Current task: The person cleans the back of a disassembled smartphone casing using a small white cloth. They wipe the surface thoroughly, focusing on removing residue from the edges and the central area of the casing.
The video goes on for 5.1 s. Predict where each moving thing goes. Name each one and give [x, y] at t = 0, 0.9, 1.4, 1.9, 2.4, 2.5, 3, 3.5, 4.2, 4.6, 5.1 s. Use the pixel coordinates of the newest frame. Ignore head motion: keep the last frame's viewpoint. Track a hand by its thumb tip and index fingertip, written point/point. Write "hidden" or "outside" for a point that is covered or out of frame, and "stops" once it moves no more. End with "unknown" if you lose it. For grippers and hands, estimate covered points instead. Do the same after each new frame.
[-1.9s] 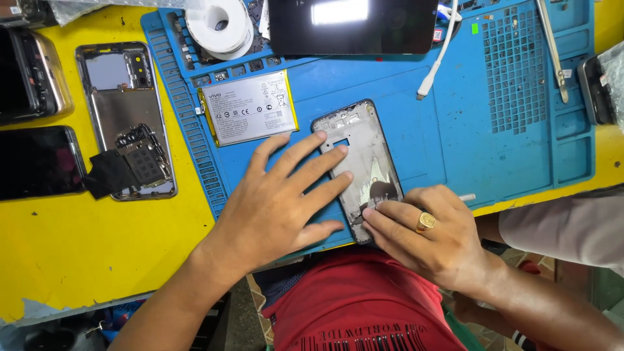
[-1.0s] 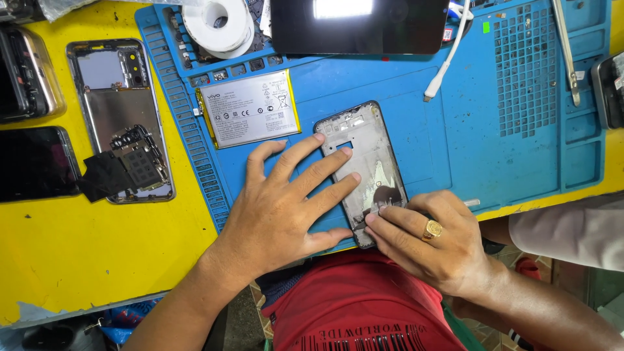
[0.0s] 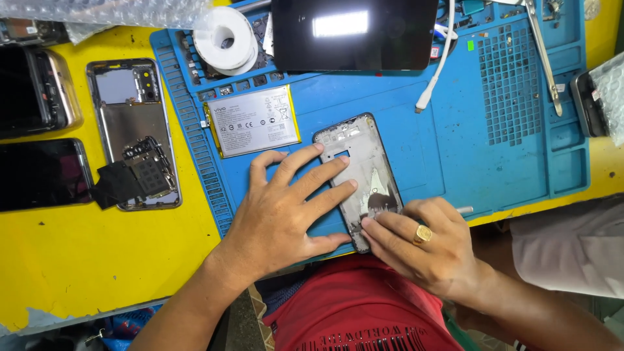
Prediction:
thin silver scraping knife: [465, 210] [459, 203] [455, 197] [452, 191] [451, 193] [451, 187] [452, 188] [453, 190] [451, 177] [453, 185] [451, 175]
left hand: [350, 237]/[352, 188] [347, 240]/[347, 172] [347, 237]/[344, 167] stops
right hand: [367, 237]/[366, 223] [360, 226]/[361, 214] [362, 220]/[359, 207] [361, 218]/[358, 205] [362, 221]/[359, 209] [361, 214]/[358, 202] [361, 216]/[358, 203] [360, 217]/[359, 205] [357, 207]/[354, 194] [360, 216]/[356, 201] [358, 206]/[355, 191]

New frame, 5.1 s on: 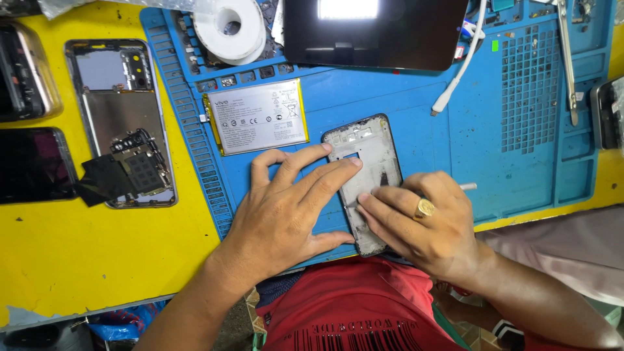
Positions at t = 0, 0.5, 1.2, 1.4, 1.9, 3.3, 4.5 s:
gray smartphone frame casing: [367, 183] [367, 184] [367, 185] [367, 186] [368, 185] [370, 187] [369, 229]
thin silver scraping knife: [468, 186] [465, 178] [467, 182] [467, 172] [468, 176] [480, 186] [474, 170]
left hand: [354, 242]/[355, 168] [352, 242]/[355, 169] [353, 242]/[357, 167] [352, 243]/[358, 166] [369, 253]/[371, 236] [350, 210]/[342, 214] [378, 295]/[366, 269]
right hand: [367, 212]/[365, 197] [364, 205]/[361, 191] [362, 210]/[362, 195] [359, 198]/[360, 185] [362, 206]/[360, 190] [374, 210]/[373, 196] [372, 177]/[366, 164]

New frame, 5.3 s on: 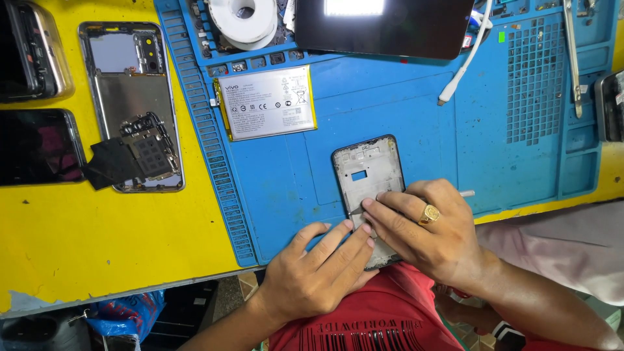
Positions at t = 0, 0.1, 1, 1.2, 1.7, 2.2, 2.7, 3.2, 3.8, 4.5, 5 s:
thin silver scraping knife: [467, 194] [467, 194] [470, 190] [469, 186] [468, 183] [468, 185] [470, 186] [469, 187] [470, 190] [466, 169] [467, 174]
right hand: [370, 217]/[366, 202] [370, 218]/[366, 203] [367, 213]/[365, 198] [367, 209]/[363, 193] [367, 206]/[363, 191] [367, 208]/[363, 192] [367, 208]/[363, 193] [367, 210]/[364, 195] [369, 216]/[365, 200] [358, 192]/[358, 178] [361, 197]/[360, 184]

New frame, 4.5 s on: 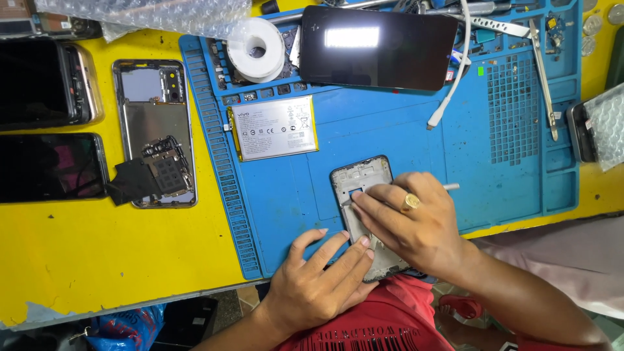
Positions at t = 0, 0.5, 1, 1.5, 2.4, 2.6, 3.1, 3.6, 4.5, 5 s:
thin silver scraping knife: [451, 186] [452, 191] [450, 183] [449, 173] [447, 169] [446, 165] [446, 167] [447, 168] [444, 160] [445, 162]
right hand: [356, 207]/[356, 195] [358, 212]/[357, 200] [355, 204]/[354, 191] [354, 196]/[353, 184] [352, 190]/[351, 180] [352, 188]/[350, 177] [352, 192]/[350, 179] [353, 193]/[351, 181] [345, 176]/[345, 168] [348, 183]/[347, 173]

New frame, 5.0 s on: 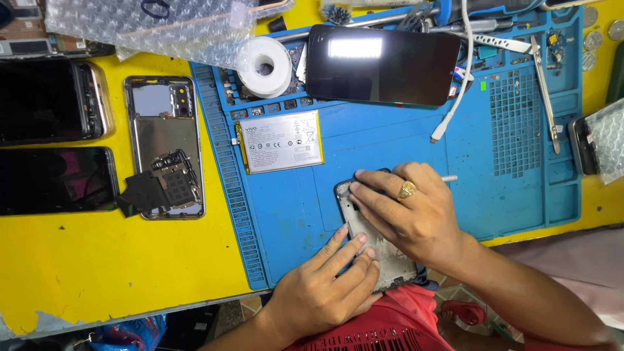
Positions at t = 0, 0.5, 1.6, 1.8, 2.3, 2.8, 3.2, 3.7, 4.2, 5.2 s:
gray smartphone frame casing: [376, 230] [376, 232] [374, 251] [375, 249] [379, 250] [379, 248] [376, 241] [381, 251] [382, 252] [382, 237]
thin silver scraping knife: [449, 178] [450, 178] hidden hidden hidden hidden hidden hidden [497, 146] [392, 188]
left hand: [384, 291]/[377, 268] [385, 291]/[376, 267] outside outside outside [337, 260]/[359, 253] [346, 232]/[343, 229] [348, 233]/[339, 211] [341, 186]/[340, 180] [339, 181]/[330, 184]
right hand: [354, 197]/[353, 188] [350, 188]/[352, 182] [357, 193]/[353, 195] [361, 189]/[357, 191] [361, 191]/[361, 191] [365, 186]/[361, 186] [367, 179]/[364, 178] [373, 183]/[369, 183] [382, 169]/[374, 172] [374, 206]/[378, 177]

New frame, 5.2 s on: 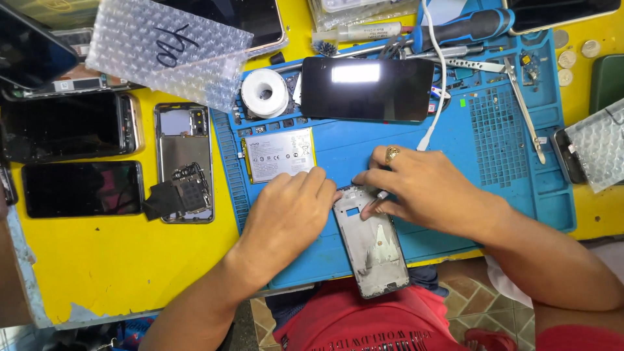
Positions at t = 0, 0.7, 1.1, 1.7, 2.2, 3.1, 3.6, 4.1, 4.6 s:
gray smartphone frame casing: [370, 240] [369, 237] [373, 239] [377, 240] [378, 238] [379, 241] [381, 242] [381, 247] [380, 248]
thin silver scraping knife: [381, 197] [382, 194] [422, 163] [399, 180] stops
left hand: [332, 190]/[325, 193] [308, 239]/[306, 250] [306, 309]/[287, 310] [357, 178]/[350, 183] [365, 173]/[358, 178] [361, 187]/[352, 190] [361, 189]/[355, 189] [368, 195]/[358, 195] [358, 189]/[355, 191]
right hand: [366, 213]/[368, 187] [368, 215]/[360, 179] [392, 160]/[384, 152] [388, 192]/[386, 182] [388, 192]/[385, 179] [384, 192]/[376, 173] [386, 192]/[374, 171] [391, 195]/[376, 172] [392, 197]/[375, 173]

